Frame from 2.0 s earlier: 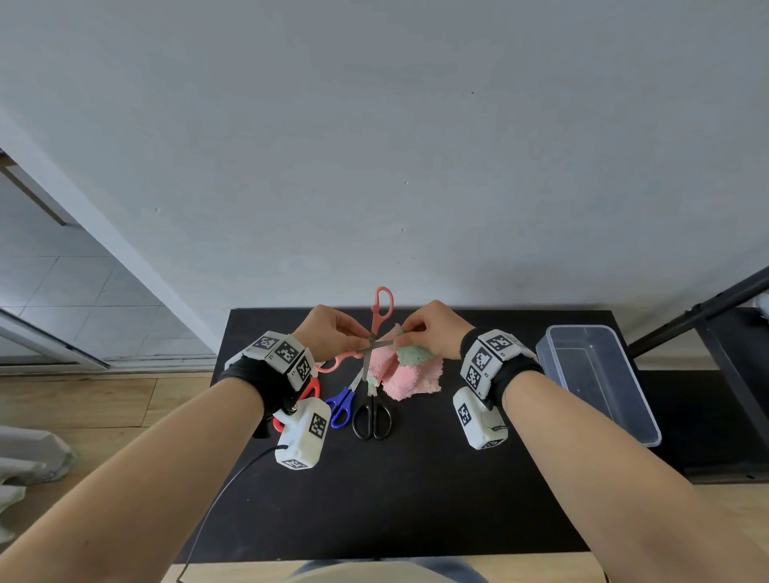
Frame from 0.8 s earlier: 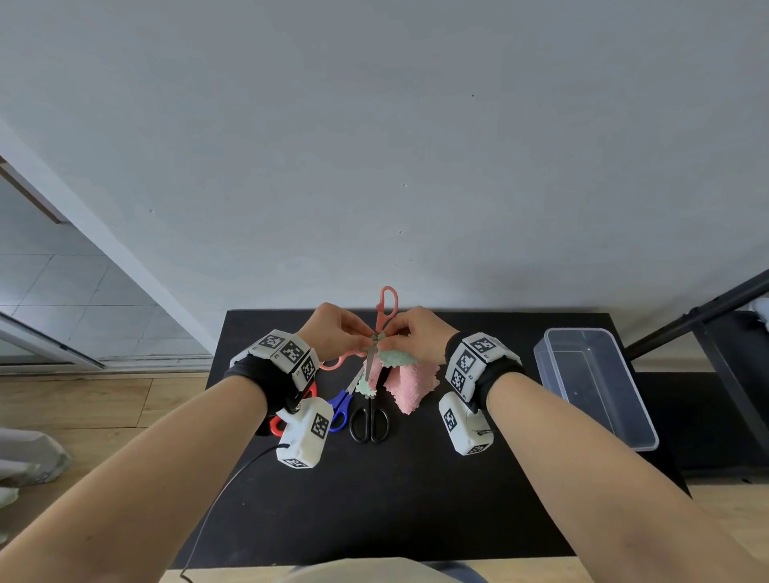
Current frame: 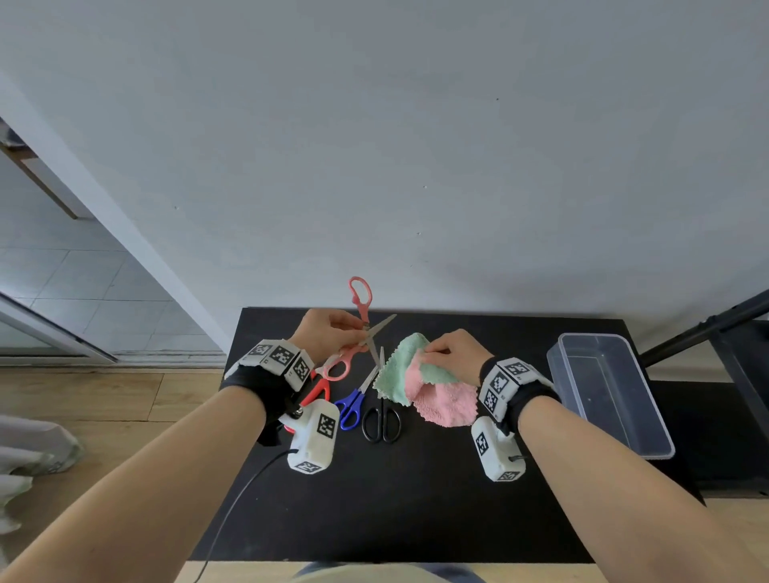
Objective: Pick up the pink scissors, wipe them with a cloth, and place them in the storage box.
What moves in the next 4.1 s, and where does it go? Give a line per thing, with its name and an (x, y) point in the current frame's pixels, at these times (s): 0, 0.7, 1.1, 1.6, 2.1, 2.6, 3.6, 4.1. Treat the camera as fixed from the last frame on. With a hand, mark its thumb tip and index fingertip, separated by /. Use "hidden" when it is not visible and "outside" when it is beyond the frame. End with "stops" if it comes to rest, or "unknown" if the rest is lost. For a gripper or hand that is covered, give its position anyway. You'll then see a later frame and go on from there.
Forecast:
pink-handled scissors: (364, 334) (370, 286) (381, 291) (388, 302) (379, 315) (375, 314) (516, 363) (607, 392)
pink and green cloth: (424, 382) (417, 381) (419, 382) (420, 384) (413, 385) (406, 381) (426, 377) (426, 377)
left hand: (364, 338)/(366, 331) (370, 288)/(367, 284) (355, 265)/(354, 267) (355, 308)/(357, 306) (363, 334)/(374, 323) (364, 334)/(371, 325) (456, 364)/(463, 368) (534, 386)/(537, 390)
right hand: (424, 358)/(431, 364) (389, 319)/(388, 321) (394, 327)/(392, 324) (402, 331)/(397, 333) (390, 330)/(386, 330) (375, 320)/(372, 315) (512, 373)/(516, 376) (607, 403)/(611, 409)

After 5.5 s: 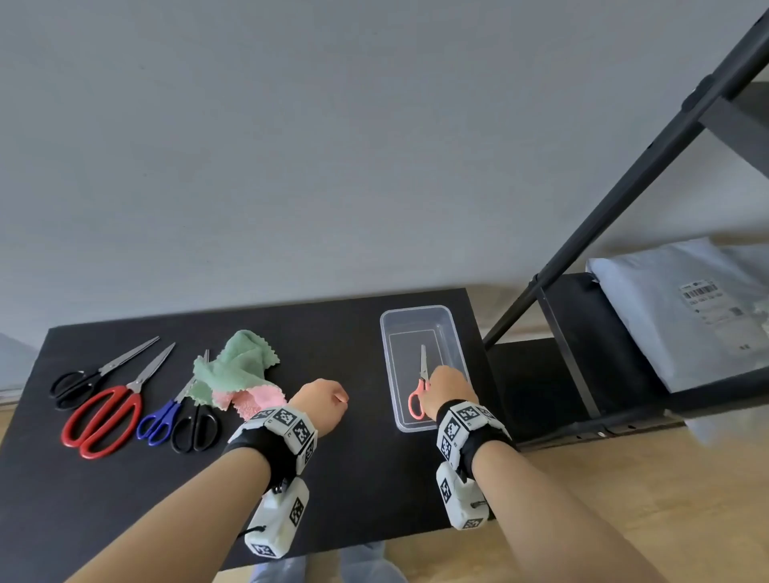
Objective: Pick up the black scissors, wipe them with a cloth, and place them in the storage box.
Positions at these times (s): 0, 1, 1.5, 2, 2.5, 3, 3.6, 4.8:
slim black-handled scissors: (198, 412) (198, 412) (198, 412) (195, 405) (162, 406) (95, 366) (92, 346) (88, 343)
blue-handled scissors: (167, 414) (167, 414) (167, 414) (167, 414) (149, 415) (110, 421) stops
left hand: (339, 397)/(347, 398) (95, 446)/(115, 452) (131, 438)/(149, 435) (160, 444)/(172, 437) (139, 451)/(140, 439) (71, 408)/(77, 390) (36, 356)/(56, 349) (94, 335)/(96, 336)
right hand: (420, 382)/(432, 386) (190, 416)/(199, 431) (187, 429)/(209, 416) (188, 431)/(216, 414) (153, 436)/(184, 417) (101, 397)/(101, 387) (107, 383)/(96, 379) (113, 380)/(123, 368)

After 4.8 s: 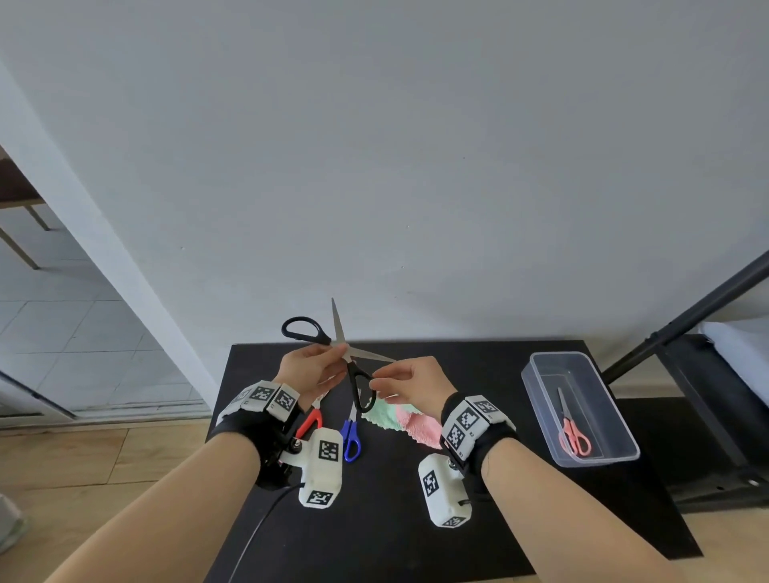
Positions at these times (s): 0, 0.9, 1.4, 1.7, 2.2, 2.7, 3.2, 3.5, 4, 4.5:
slim black-handled scissors: (345, 353) (349, 401) (373, 436) (372, 431) (382, 387) (383, 373) (377, 363) (376, 362) (376, 359) (370, 361)
pink and green cloth: (405, 421) (405, 421) (418, 400) (411, 397) (414, 424) (412, 424) (409, 417) (415, 412) stops
left hand: (345, 348)/(344, 349) (355, 397)/(350, 398) (379, 434)/(375, 436) (378, 431)/(370, 430) (390, 389)/(382, 393) (386, 375)/(384, 373) (386, 367)/(381, 361) (383, 368)/(377, 363) (380, 359)/(374, 356) (372, 358)/(369, 360)
right hand: (372, 385)/(373, 376) (415, 431)/(419, 414) (433, 445)/(425, 435) (416, 411)/(418, 415) (400, 383)/(393, 386) (387, 383)/(388, 383) (382, 374)/(383, 376) (390, 371)/(388, 370) (406, 372)/(402, 372) (422, 381)/(419, 381)

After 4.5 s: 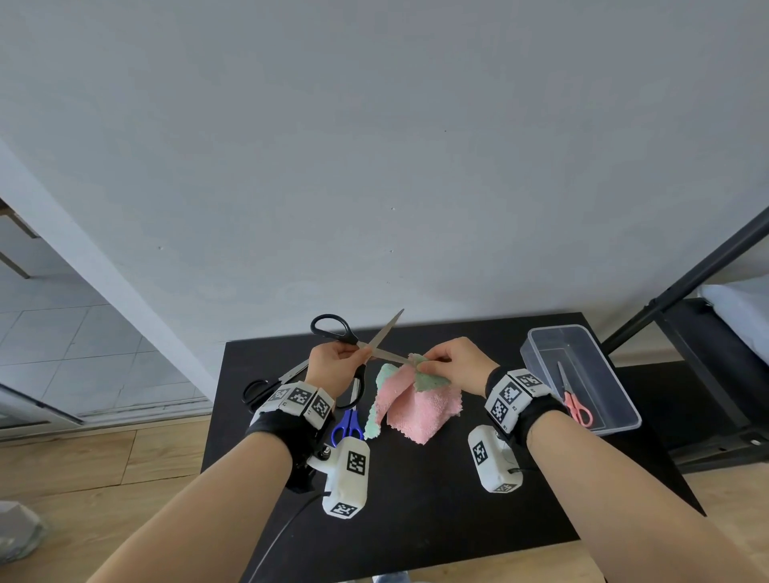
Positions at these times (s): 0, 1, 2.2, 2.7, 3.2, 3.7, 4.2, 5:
slim black-handled scissors: (364, 350) (369, 350) (365, 347) (341, 334) (352, 350) (361, 352) (354, 349) (338, 349)
pink and green cloth: (415, 397) (403, 399) (410, 391) (404, 390) (368, 390) (374, 392) (380, 385) (400, 377)
left hand: (366, 346)/(363, 349) (372, 349)/(369, 352) (366, 345)/(363, 344) (346, 331)/(344, 337) (353, 353)/(351, 354) (362, 354)/(362, 356) (355, 349)/(352, 350) (338, 350)/(338, 351)
right hand: (418, 366)/(415, 366) (374, 356)/(373, 357) (406, 363)/(403, 361) (407, 353)/(404, 358) (374, 359)/(368, 355) (370, 355)/(366, 356) (386, 347)/(378, 349) (425, 342)/(415, 343)

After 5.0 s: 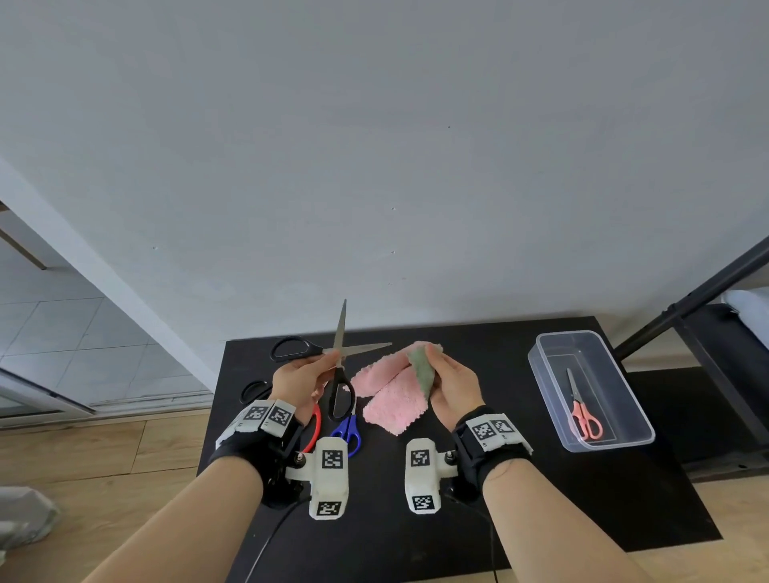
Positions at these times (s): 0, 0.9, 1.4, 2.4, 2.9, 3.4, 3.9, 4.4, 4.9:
slim black-handled scissors: (335, 353) (362, 361) (357, 364) (335, 360) (354, 388) (360, 389) (355, 394) (337, 388) (360, 398)
pink and green cloth: (399, 385) (374, 407) (378, 405) (409, 398) (399, 388) (403, 422) (404, 426) (416, 414) (398, 414)
left hand: (336, 354)/(335, 356) (364, 361)/(364, 363) (357, 365)/(357, 366) (338, 360)/(338, 362) (359, 388)/(353, 392) (368, 395)/(363, 392) (357, 396)/(356, 399) (340, 387)/(338, 391) (363, 401)/(357, 406)
right hand: (425, 348)/(416, 349) (369, 368)/(364, 365) (379, 367)/(373, 368) (433, 356)/(427, 355) (385, 356)/(384, 350) (368, 395)/(367, 388) (382, 394)/(382, 393) (418, 371)/(417, 369) (378, 375)/(374, 370)

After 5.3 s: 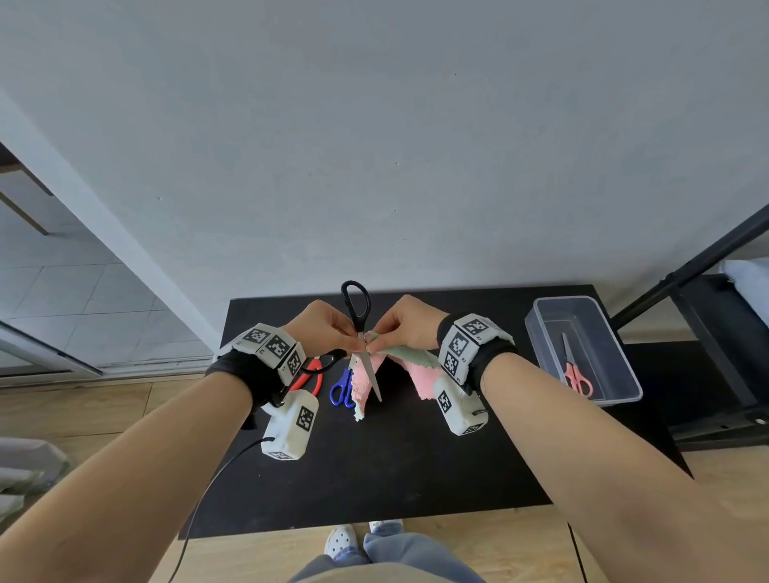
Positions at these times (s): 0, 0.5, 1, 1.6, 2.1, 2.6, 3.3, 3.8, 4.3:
slim black-handled scissors: (362, 345) (345, 348) (338, 323) (352, 317) (352, 323) (347, 329) (357, 322) stops
pink and green cloth: (402, 369) (403, 373) (388, 350) (385, 361) (386, 363) (388, 357) (382, 370) (388, 367) (386, 364)
left hand: (366, 344)/(361, 351) (346, 348)/(345, 352) (342, 321)/(339, 326) (358, 318)/(354, 321) (355, 326)/(350, 329) (347, 333)/(347, 332) (362, 320)/(357, 324) (365, 322)/(361, 326) (358, 328)/(355, 329)
right hand: (367, 348)/(366, 346) (394, 349)/(402, 355) (393, 315)/(390, 312) (367, 321)/(360, 318) (370, 315)/(366, 323) (388, 309)/(385, 316) (375, 322)/(369, 321) (370, 320)/(366, 320) (380, 314)/(376, 319)

